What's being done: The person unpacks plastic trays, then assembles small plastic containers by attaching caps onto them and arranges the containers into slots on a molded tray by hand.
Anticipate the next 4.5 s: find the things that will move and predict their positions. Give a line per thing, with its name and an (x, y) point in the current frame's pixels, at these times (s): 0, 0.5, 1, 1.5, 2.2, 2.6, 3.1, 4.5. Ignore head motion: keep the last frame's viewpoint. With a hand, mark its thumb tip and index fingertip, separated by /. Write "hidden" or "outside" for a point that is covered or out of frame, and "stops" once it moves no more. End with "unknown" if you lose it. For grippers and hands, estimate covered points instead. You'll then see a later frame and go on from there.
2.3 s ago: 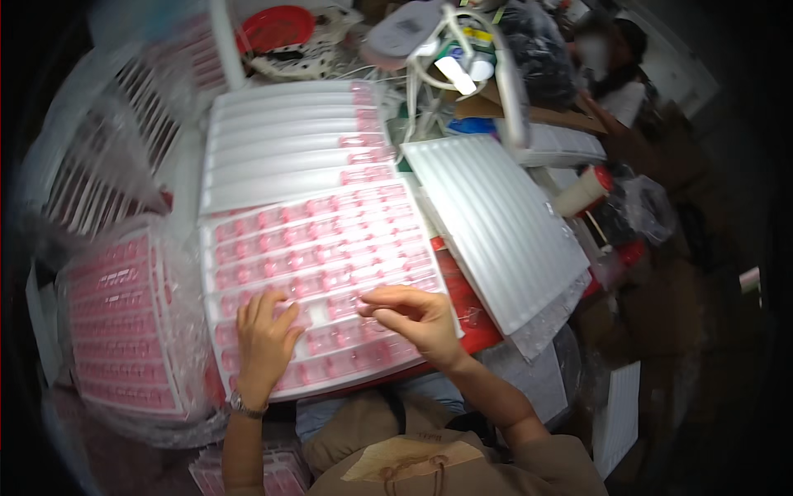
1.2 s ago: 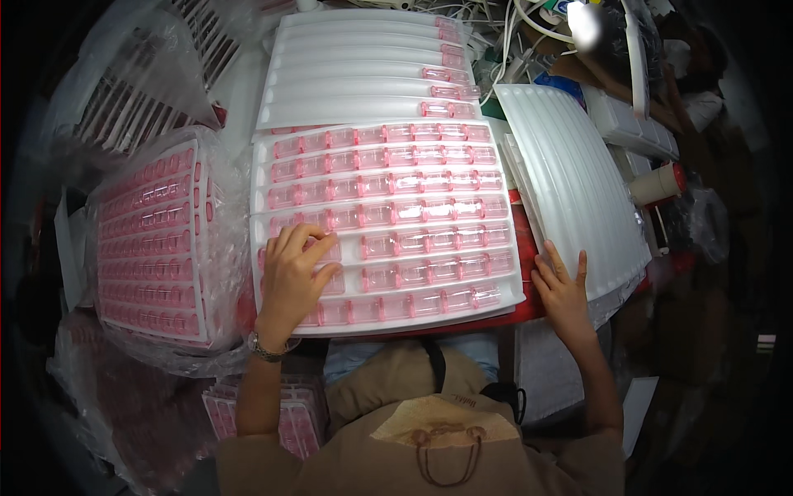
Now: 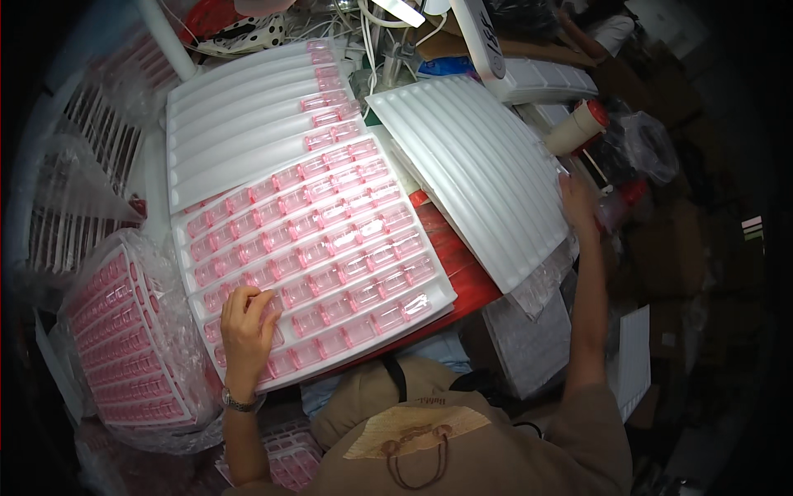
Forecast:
small pink container: (265, 306) (232, 316) (241, 327) (258, 321) (272, 298) hidden hidden hidden
small pink container: hidden hidden hidden (207, 338) (211, 336) (218, 340) (220, 331) (278, 346)
clear plastic cap: hidden hidden (263, 275) (269, 309) hidden hidden hidden hidden
left hand: (275, 314)/(269, 294) (248, 323)/(233, 302) (258, 333)/(237, 316) (270, 331)/(246, 317) (234, 336)/(216, 319) (238, 338)/(218, 323) (228, 338)/(218, 319) (279, 357)/(267, 339)
right hand: (559, 178)/(567, 175) (585, 162)/(583, 162) (259, 265)/(247, 257) (256, 325)/(272, 306) (267, 286)/(255, 274) (275, 378)/(250, 343) (559, 143)/(564, 138) (468, 331)/(453, 291)

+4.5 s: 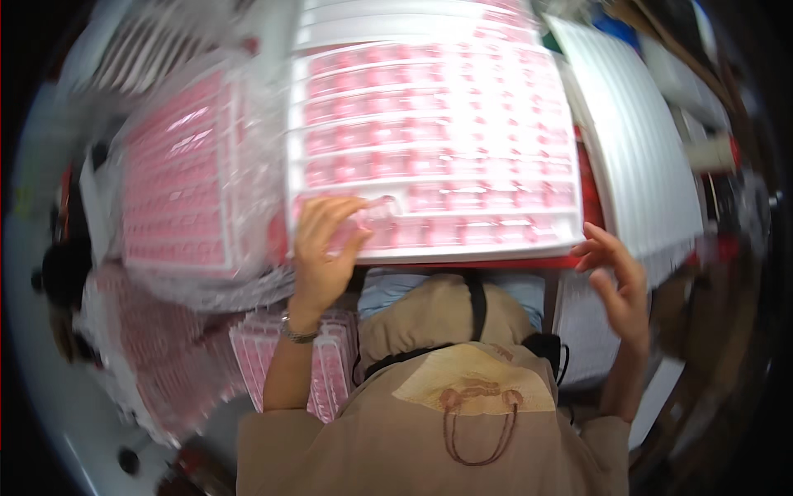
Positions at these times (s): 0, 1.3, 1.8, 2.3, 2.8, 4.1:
left hand: (363, 230)/(360, 204) (525, 391)/(525, 368) (525, 357)/(538, 353) (516, 356)/(524, 355) (546, 334)/(535, 343) (543, 318)/(538, 329)
right hand: (585, 274)/(586, 226) (552, 344)/(527, 330) (502, 406)/(549, 347) (504, 399)/(559, 343) (558, 367)/(529, 352) (556, 349)/(537, 344)

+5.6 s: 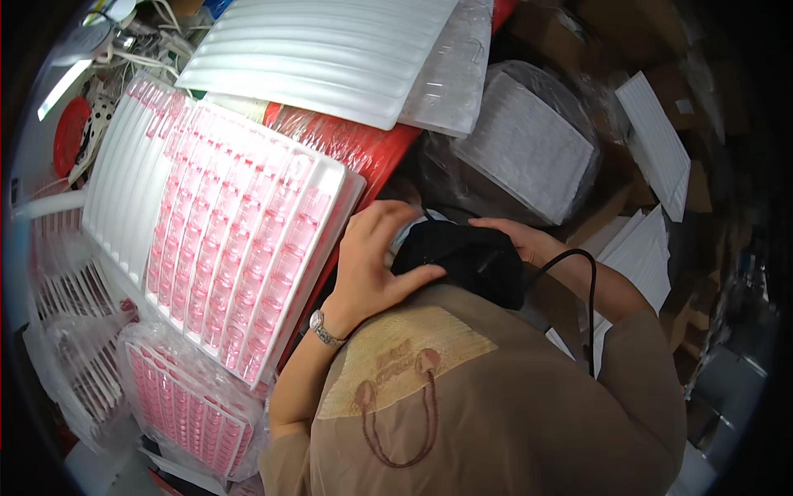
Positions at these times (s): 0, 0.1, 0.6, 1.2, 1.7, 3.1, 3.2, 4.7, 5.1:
empty white ribbed tray: (320, 52) (320, 52) (320, 52) (320, 52) (320, 52) (320, 52) (320, 52) (276, 79) (303, 114)
left hand: (436, 267)/(421, 218) (448, 286)/(456, 265) (429, 285)/(430, 275) (473, 312)/(483, 290) (453, 316)/(470, 296) (487, 276)/(486, 267) (485, 274)/(484, 264) (369, 147)/(288, 131) (384, 240)/(368, 170)
right hand: (467, 219)/(455, 241) (468, 219)/(454, 241) (468, 217)/(455, 236) (467, 208)/(455, 223) (482, 196)/(465, 225) (495, 298)/(484, 240) (496, 294)/(483, 237) outside (461, 268)/(396, 238)

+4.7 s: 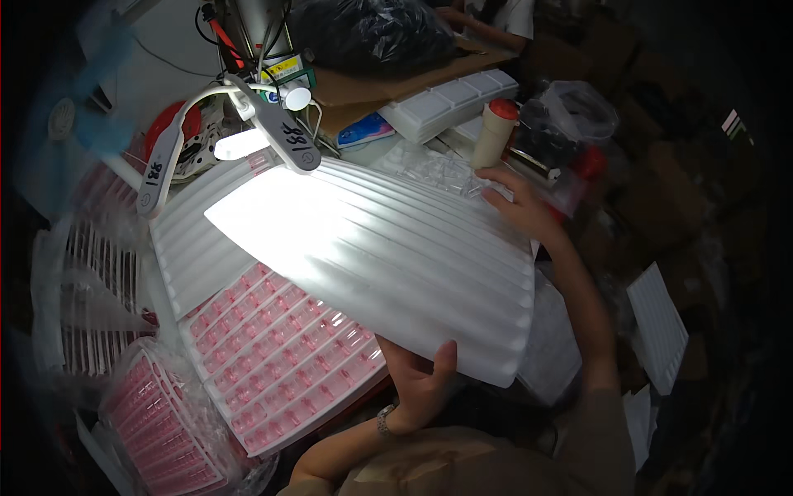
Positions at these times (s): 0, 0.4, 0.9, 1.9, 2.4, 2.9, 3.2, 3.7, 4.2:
empty white ribbed tray: (396, 258) (419, 304) (699, 419) (612, 441) stops
large clear plastic bag: (551, 341) (551, 341) (551, 341) (551, 341) (535, 333) (564, 339) (558, 343) (549, 339) (542, 346)
left hand: (448, 337)/(395, 302) (431, 392)/(429, 342) (505, 403)/(513, 388) (451, 377)/(452, 376) (458, 378)/(455, 373) (477, 408)/(498, 395) (479, 404)/(480, 404) (473, 416)/(479, 413) (483, 420)/(483, 418)
right hand: (481, 197)/(473, 179) (477, 420)/(456, 396) (670, 493)/(693, 470) (465, 400)/(466, 386) (477, 406)/(474, 401) (545, 449)/(542, 450) (524, 460)/(527, 461) (466, 365)/(461, 359) (430, 371)/(422, 370)

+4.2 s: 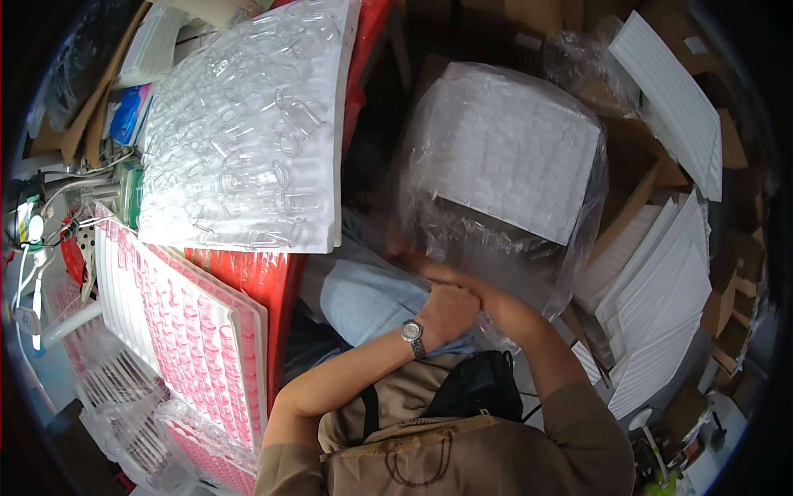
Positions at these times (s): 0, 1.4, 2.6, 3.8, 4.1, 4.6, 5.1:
large clear plastic bag: (502, 186) (427, 253) stops
small pink container: hidden hidden (226, 419) (239, 439) hidden hidden hidden
clear plastic cap: hidden hidden hidden hidden hidden (165, 182) (188, 273)
right hand: (394, 256)/(390, 256) (199, 173)/(216, 154) (209, 416)/(200, 411) (235, 444)/(224, 439) (156, 325)/(147, 310) (168, 189)/(164, 178) (172, 263)/(170, 258)

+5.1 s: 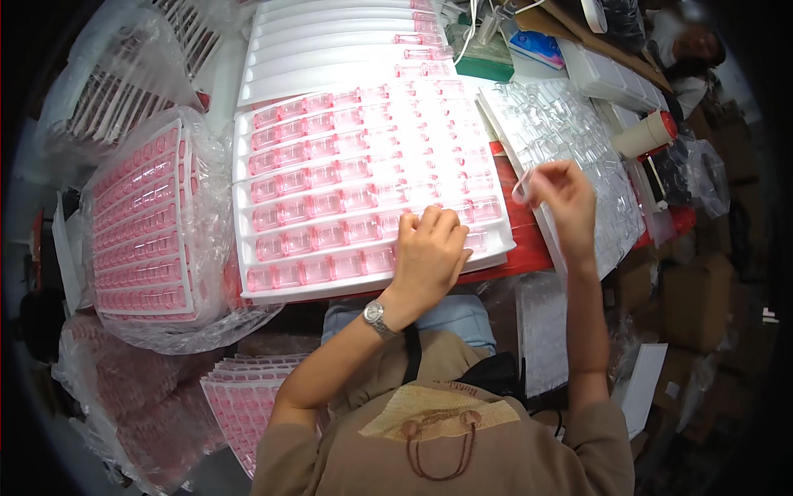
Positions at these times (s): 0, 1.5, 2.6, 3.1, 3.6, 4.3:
clear plastic cap: (525, 190) (487, 240) hidden hidden hidden hidden
small pink container: (471, 242) (478, 240) hidden (490, 236) stops
small pink container: hidden (442, 253) (463, 242) stops
small pink container: hidden hidden (415, 257) (436, 248) stops
clear plastic cap: hidden hidden hidden (535, 151) (422, 253) hidden
left hand: (466, 255)/(462, 240) (440, 271)/(441, 245) (413, 271)/(411, 246) (427, 266)/(425, 242) (417, 273)/(409, 248) (359, 276)/(354, 248)
right hand: (535, 176)/(534, 171) (500, 238)/(494, 230) (480, 229)/(482, 224) (535, 151)/(543, 147) (422, 243)/(421, 220) (502, 152)/(496, 141)

